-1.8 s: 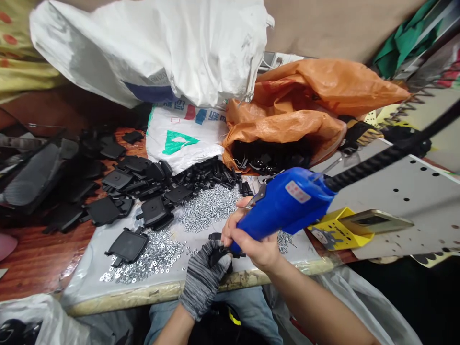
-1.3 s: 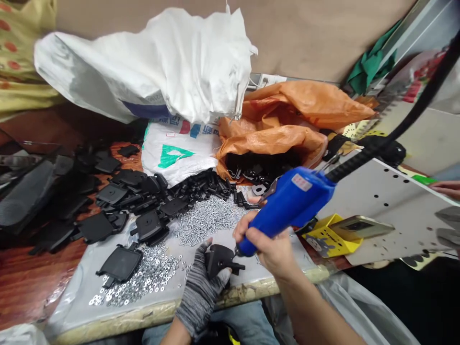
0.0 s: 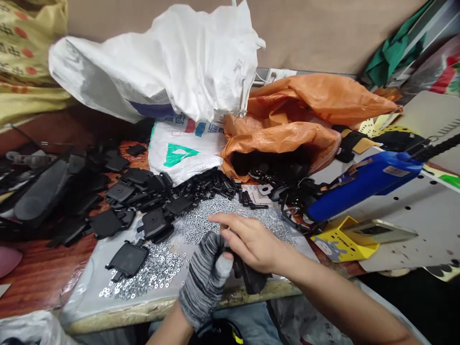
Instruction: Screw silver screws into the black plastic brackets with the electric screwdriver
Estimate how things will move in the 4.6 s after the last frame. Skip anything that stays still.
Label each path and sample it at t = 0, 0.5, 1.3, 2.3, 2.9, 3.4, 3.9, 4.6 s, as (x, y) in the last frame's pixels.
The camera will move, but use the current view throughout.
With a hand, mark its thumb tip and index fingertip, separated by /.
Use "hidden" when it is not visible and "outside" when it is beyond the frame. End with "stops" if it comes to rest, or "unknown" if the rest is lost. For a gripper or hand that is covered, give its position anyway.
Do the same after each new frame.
black plastic plate: (226, 255) (224, 272) (198, 271) (193, 268) (190, 270) (189, 277) (150, 265) (194, 282)
black plastic clamp bracket: (252, 276) (241, 293) (222, 268) (214, 258) (208, 258) (208, 269) (174, 255) (216, 287)
left hand: (229, 251)/(230, 239) (224, 268)/(224, 258) (210, 271)/(208, 265) (206, 266)/(203, 254) (201, 270)/(198, 250) (203, 272)/(201, 258) (169, 258)/(159, 244) (210, 281)/(206, 268)
right hand: (229, 230)/(217, 214) (230, 252)/(217, 240) (230, 232)/(222, 234) (202, 262)/(202, 261) (200, 261)/(192, 255) (199, 264)/(192, 261) (203, 273)/(200, 272) (213, 272)/(205, 267)

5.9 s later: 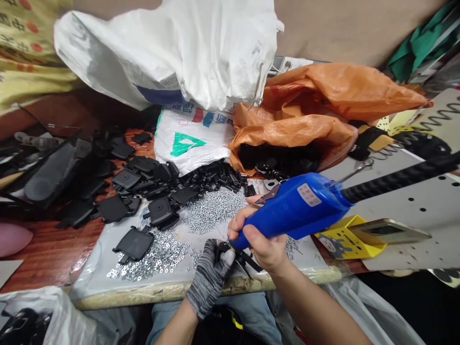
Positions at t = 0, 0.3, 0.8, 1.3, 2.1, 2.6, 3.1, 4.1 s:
blue electric screwdriver: (295, 209) (292, 213) (312, 219) (377, 187) stops
black plastic plate: (225, 251) (224, 252) (216, 256) (60, 258) (57, 272) stops
black plastic plate: (134, 243) (134, 243) (134, 243) (134, 243) (156, 225) (198, 233) (213, 256) (222, 255)
black plastic clamp bracket: (248, 261) (248, 262) (240, 262) (43, 258) (50, 251) stops
small black plastic peg: hidden hidden hidden hidden (208, 201) (209, 232) (227, 250) (232, 246)
left hand: (236, 248)/(230, 248) (233, 248)/(229, 250) (226, 252)/(218, 254) (69, 253)/(47, 251) (150, 236)/(145, 226) (199, 248)/(192, 231) (225, 250)/(221, 242) (229, 254)/(231, 244)
right hand: (242, 226)/(237, 221) (236, 232)/(232, 222) (281, 223)/(279, 195) (286, 192)/(327, 177) (210, 209)/(203, 196) (216, 242)/(206, 222) (248, 232)/(241, 230) (235, 246)/(232, 242)

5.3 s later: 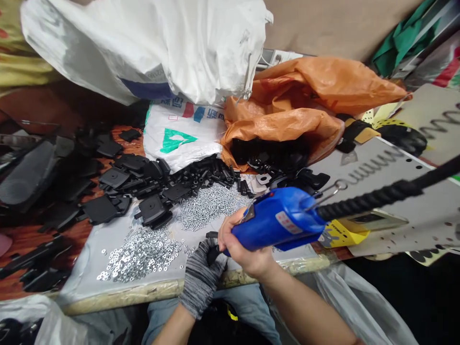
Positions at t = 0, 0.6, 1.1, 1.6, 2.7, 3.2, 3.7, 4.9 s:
blue electric screwdriver: (277, 218) (347, 171) stops
black plastic plate: hidden hidden hidden hidden (206, 262) (198, 271) (190, 280) (192, 254)
black plastic clamp bracket: hidden hidden (244, 203) (243, 220) (232, 282) (224, 284) (212, 283) (212, 246)
right hand: (216, 241)/(222, 233) (258, 222)/(268, 205) (242, 180)/(245, 173) (230, 197)/(230, 195) (201, 245)/(187, 235) (205, 250)/(196, 245) (206, 225)/(202, 224) (201, 246)/(188, 230)

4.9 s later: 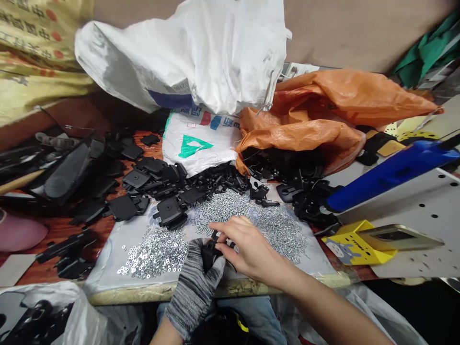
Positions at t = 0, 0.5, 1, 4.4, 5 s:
black plastic plate: (208, 254) (208, 252) (171, 242) hidden hidden
black plastic clamp bracket: (229, 247) (231, 244) (194, 233) hidden hidden
left hand: (218, 253)/(214, 242) (217, 252)/(212, 236) (188, 242)/(178, 229) (130, 220)/(117, 211) (133, 204)/(134, 202)
right hand: (218, 246)/(207, 230) (215, 245)/(208, 236) (210, 253)/(208, 253) (248, 195)/(252, 186) (217, 184)/(211, 181)

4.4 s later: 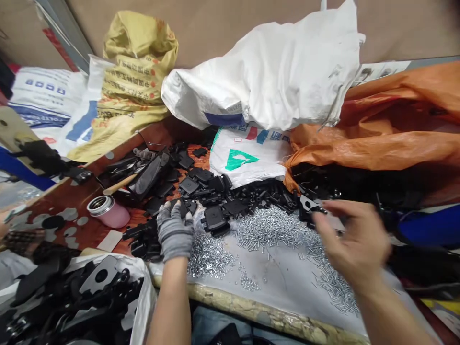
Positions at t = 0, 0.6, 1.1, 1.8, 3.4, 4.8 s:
blue electric screwdriver: (431, 225) (431, 225) (431, 225) (431, 225) (405, 256) outside
black plastic plate: hidden (185, 209) (250, 234) (276, 267) (277, 268) (295, 271)
small black plastic peg: hidden hidden (262, 228) (294, 278) (296, 282) hidden
left hand: (186, 217)/(177, 208) (192, 204)/(192, 202) (256, 243)/(243, 228) (288, 274)/(287, 267) (293, 280)/(289, 270) (294, 260)/(297, 253)
right hand: (304, 213)/(309, 203) (263, 195)/(257, 191) (269, 238)/(260, 223) (319, 257)/(312, 256) (304, 261)/(306, 245) (326, 236)/(324, 215)

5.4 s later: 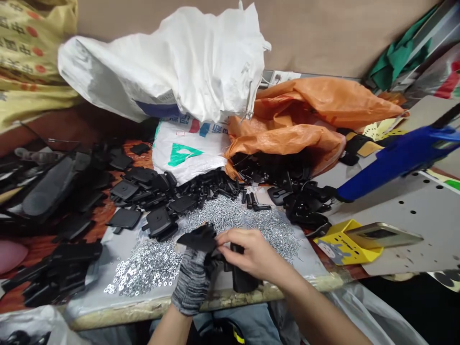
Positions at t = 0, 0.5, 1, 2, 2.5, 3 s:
black plastic plate: (200, 240) (202, 253) (216, 282) (199, 267) (201, 263) (168, 247)
black plastic clamp bracket: (243, 271) (258, 260) (233, 306) (211, 251) (212, 251) (190, 240)
left hand: (219, 246)/(212, 236) (203, 254)/(194, 229) (215, 278)/(219, 270) (205, 264)/(204, 254) (207, 264)/(204, 252) (179, 241)/(174, 234)
right hand: (220, 255)/(214, 256) (245, 222)/(239, 218) (214, 270)/(203, 254) (212, 262)/(209, 260) (215, 254)/(209, 252) (215, 261)/(214, 261)

